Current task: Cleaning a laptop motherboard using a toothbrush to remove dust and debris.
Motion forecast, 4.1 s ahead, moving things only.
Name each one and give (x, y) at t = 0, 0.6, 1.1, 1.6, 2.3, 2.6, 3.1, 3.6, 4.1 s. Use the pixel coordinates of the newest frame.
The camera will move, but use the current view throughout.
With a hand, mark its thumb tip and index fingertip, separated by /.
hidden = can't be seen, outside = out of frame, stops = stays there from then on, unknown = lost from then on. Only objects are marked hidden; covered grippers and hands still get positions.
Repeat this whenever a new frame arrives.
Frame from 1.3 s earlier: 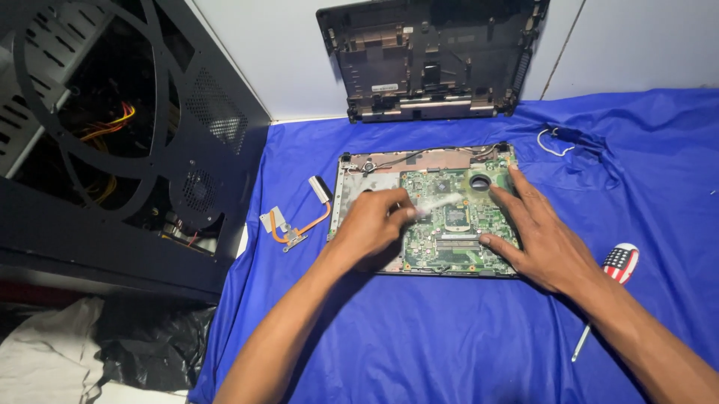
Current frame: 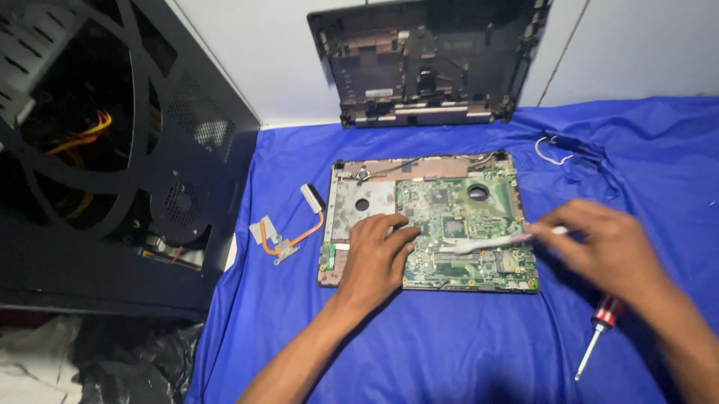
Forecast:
white and pink toothbrush: (508, 239) (503, 236) (523, 240) (548, 234) (545, 230) (566, 245) (539, 237) (572, 235) (577, 228)
right hand: (536, 233)/(538, 230) (523, 230)/(532, 234) (547, 231)/(561, 237) (578, 215)/(594, 226) (580, 208)/(599, 225) (603, 213)/(625, 231) (580, 208)/(596, 227) (606, 211)/(632, 227) (604, 202)/(634, 224)

